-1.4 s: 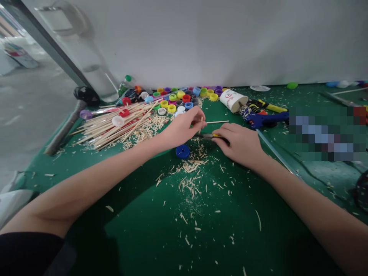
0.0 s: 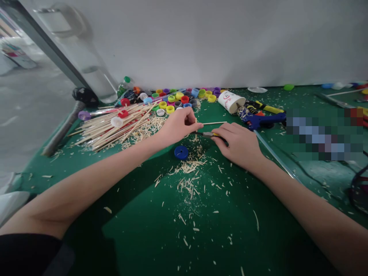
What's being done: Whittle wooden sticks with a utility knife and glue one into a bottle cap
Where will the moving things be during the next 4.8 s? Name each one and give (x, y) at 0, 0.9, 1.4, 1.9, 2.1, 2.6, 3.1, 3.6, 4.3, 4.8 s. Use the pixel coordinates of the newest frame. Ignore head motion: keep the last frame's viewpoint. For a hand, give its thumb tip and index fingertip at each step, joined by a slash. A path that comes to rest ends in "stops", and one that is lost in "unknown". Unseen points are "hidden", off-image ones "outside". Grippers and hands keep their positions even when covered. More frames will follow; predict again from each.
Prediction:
yellow utility knife: (214, 134) (207, 140) (214, 137) (207, 138) (207, 139) (213, 136) (208, 138) (215, 134) (210, 136) (211, 137)
left hand: (203, 125)/(193, 126) (203, 127)/(206, 130) (202, 127)/(192, 127) (206, 130)/(204, 131) (204, 128)/(206, 130) (202, 127)/(193, 127) (203, 127)/(205, 131) (202, 126)/(192, 128) (202, 126)/(204, 130) (202, 125)/(194, 128)
right hand: (214, 137)/(211, 135) (207, 141)/(207, 139) (214, 139)/(212, 137) (209, 141)/(209, 140) (209, 140)/(209, 140) (213, 138)/(211, 136) (208, 140)/(209, 139) (216, 137)/(213, 135) (210, 138)/(209, 137) (212, 138)/(210, 136)

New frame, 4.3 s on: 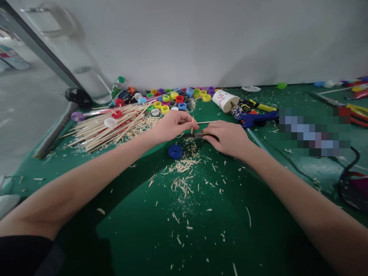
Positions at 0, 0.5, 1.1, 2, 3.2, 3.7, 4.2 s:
left hand: (196, 125)/(197, 129) (196, 124)/(188, 127) (194, 121)/(195, 130) (194, 124)/(187, 129) (194, 126)/(197, 132) (195, 125)/(185, 128) (193, 123)/(193, 132)

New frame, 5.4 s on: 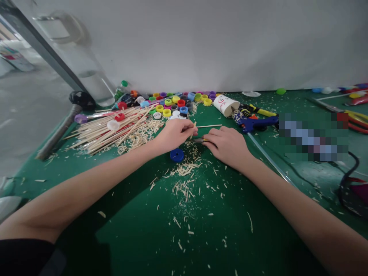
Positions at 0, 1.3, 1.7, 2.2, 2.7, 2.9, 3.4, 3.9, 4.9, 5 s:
left hand: (195, 128)/(194, 137) (198, 128)/(191, 139) (197, 129)/(195, 139) (195, 130)/(186, 137) (196, 133)/(197, 132) (194, 131)/(196, 133) (192, 126)/(195, 122) (194, 127)/(198, 125) (195, 128)/(187, 131) (194, 128)/(187, 131)

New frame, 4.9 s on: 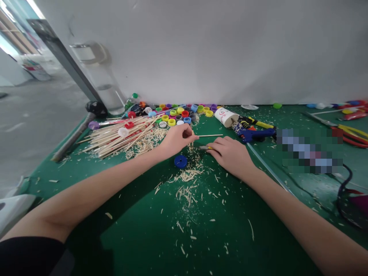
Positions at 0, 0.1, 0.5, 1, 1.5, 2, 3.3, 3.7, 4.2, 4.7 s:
left hand: (198, 137)/(191, 140) (198, 137)/(190, 140) (197, 137)/(201, 143) (197, 137)/(191, 138) (196, 137)/(200, 141) (197, 138)/(191, 139) (198, 141)/(189, 140) (199, 138)/(194, 142) (196, 138)/(200, 140) (199, 139)/(200, 140)

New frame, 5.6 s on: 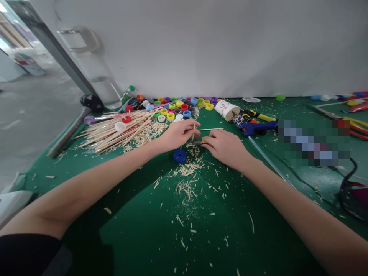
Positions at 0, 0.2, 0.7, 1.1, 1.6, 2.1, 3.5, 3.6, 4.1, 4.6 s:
yellow utility knife: (204, 143) (203, 144) (211, 141) (208, 141) (202, 141) (203, 143) (203, 145) (203, 145) (209, 143) (206, 144)
left hand: (194, 132)/(201, 128) (195, 133)/(204, 126) (197, 132)/(195, 133) (197, 133)/(189, 135) (193, 130)/(195, 136) (200, 135)/(200, 139) (197, 135)/(204, 134) (197, 135)/(201, 134) (198, 134)/(191, 134) (197, 133)/(195, 136)

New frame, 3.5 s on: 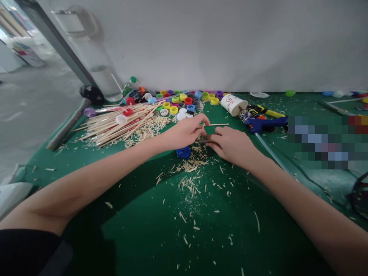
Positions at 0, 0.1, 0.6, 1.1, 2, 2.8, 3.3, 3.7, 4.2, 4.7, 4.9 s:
left hand: (202, 130)/(209, 129) (202, 130)/(206, 129) (203, 129)/(195, 129) (202, 127)/(200, 131) (202, 126)/(205, 127) (203, 128)/(199, 123) (203, 127)/(200, 128) (202, 127)/(204, 128) (204, 131)/(206, 129) (204, 129)/(208, 125) (202, 129)/(210, 124)

